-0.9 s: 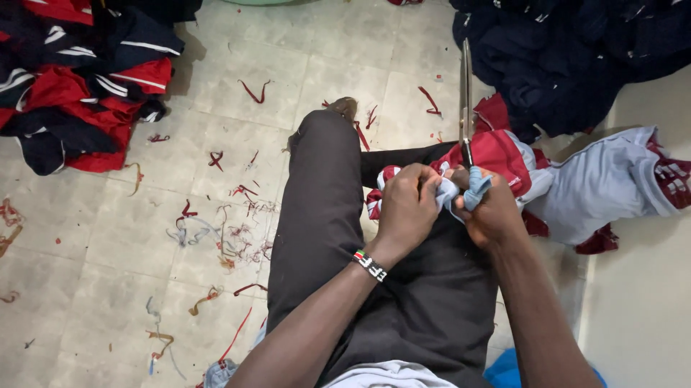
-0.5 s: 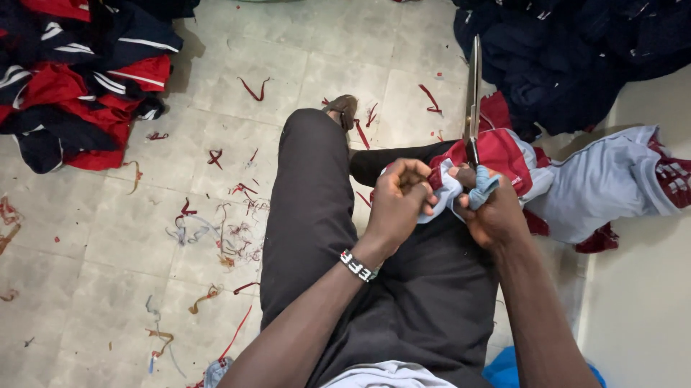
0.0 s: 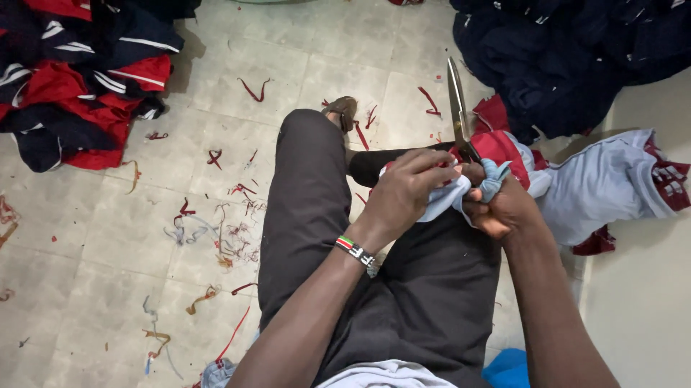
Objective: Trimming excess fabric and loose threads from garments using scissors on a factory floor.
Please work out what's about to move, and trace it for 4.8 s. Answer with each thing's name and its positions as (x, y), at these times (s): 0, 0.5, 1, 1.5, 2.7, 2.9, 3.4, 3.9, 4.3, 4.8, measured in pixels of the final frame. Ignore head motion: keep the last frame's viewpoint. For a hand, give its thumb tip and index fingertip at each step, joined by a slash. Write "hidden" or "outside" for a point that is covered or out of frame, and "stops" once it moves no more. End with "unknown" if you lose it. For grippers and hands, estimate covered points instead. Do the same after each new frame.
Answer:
large tailor's scissors: (462, 131) (468, 137) (519, 139) (497, 283) (499, 273) (500, 257) (493, 245) (486, 244) stops
red and pale blue garment: (483, 167) (473, 178) (472, 177) (477, 173) (477, 170) (474, 169) (469, 170) (464, 167) stops
left hand: (444, 175)/(459, 174) (460, 180)/(468, 178) (444, 169)/(450, 165) (440, 173)/(444, 167) (449, 179)/(460, 161) (454, 175)/(461, 166) (437, 176)/(447, 161) (433, 173)/(450, 158) (429, 170)/(439, 160) (434, 177)/(445, 156)
right hand: (465, 177)/(466, 173) (478, 168)/(473, 169) (488, 198)/(500, 202) (526, 347)/(522, 353) (539, 330)/(523, 341) (539, 305)/(523, 326) (542, 283)/(521, 307) (530, 283)/(509, 307) stops

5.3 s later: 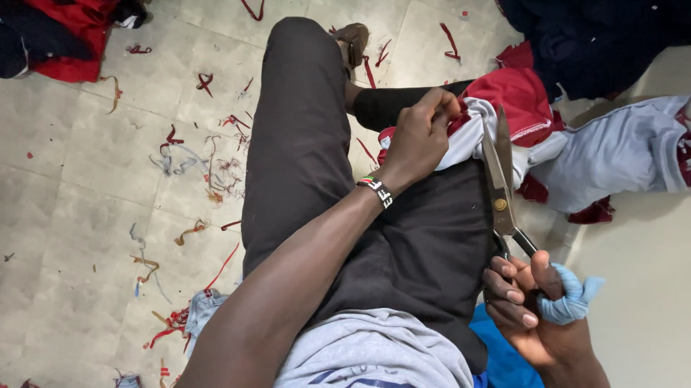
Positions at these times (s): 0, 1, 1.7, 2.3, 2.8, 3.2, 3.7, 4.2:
large tailor's scissors: (501, 208) (489, 220) (475, 207) (474, 205) (504, 94) (563, 62) (586, 81) (592, 21)
red and pale blue garment: (488, 121) (494, 121) (491, 122) (490, 120) (472, 114) (463, 114) (458, 97) (426, 74)
left hand: (441, 123)/(456, 113) (456, 118)/(457, 115) (457, 124)/(460, 117) (458, 123)/(460, 119) (412, 85)/(416, 82) (353, 117)/(354, 116) (386, 103)/(391, 99) (327, 49)/(328, 34)
right hand: (547, 252)/(516, 275) (515, 277)/(498, 294) (487, 257)/(472, 272) (499, 255)/(480, 270) (467, 165)/(506, 157) (513, 121)/(522, 126) (535, 106)/(537, 121) (523, 113)/(543, 110)

